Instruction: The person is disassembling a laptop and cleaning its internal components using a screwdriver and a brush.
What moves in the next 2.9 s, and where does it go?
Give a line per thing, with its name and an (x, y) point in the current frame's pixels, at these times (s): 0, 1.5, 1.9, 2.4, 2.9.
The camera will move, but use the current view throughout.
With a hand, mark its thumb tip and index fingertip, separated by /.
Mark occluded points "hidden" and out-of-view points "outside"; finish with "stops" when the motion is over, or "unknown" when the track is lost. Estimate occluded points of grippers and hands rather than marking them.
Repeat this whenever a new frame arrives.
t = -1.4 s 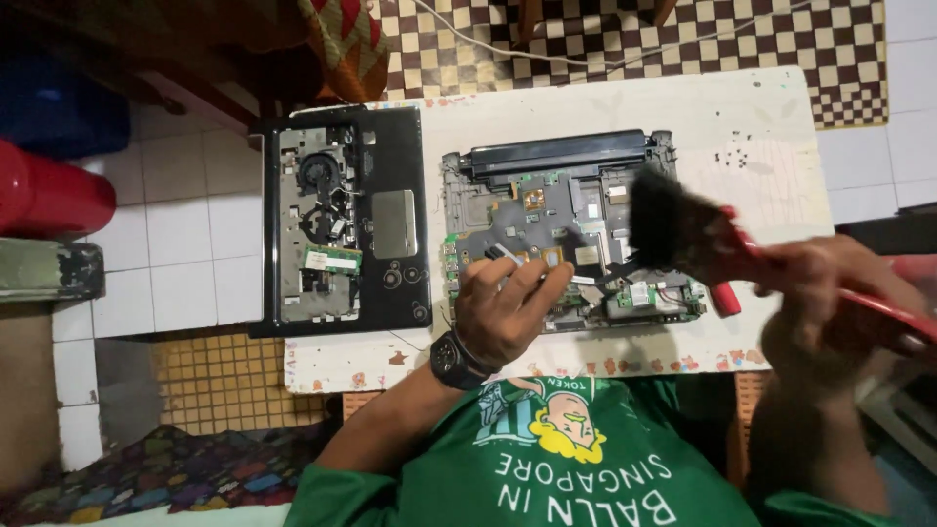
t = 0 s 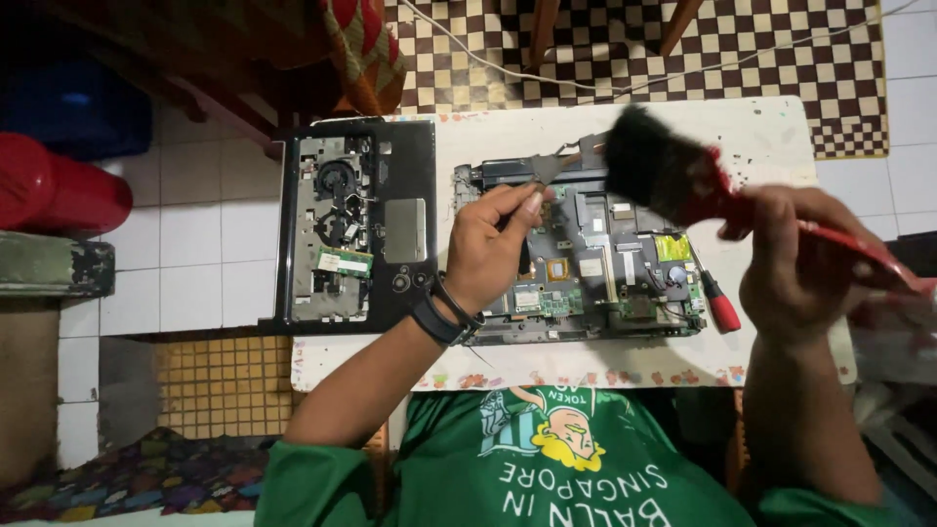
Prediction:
red-handled paintbrush: (732, 202) (697, 260) (713, 257) (765, 227) (682, 240)
laptop heatsink with heat pipe: (564, 165) (609, 242) (619, 234) (564, 205) (546, 191)
left hand: (533, 198)/(549, 188) (557, 227)/(576, 223) (518, 232)/(528, 183) (505, 208)/(528, 202) (501, 213)/(523, 198)
right hand: (783, 202)/(764, 204) (723, 200)/(708, 211) (750, 192)/(740, 214) (829, 223)/(790, 203) (694, 321)/(680, 272)

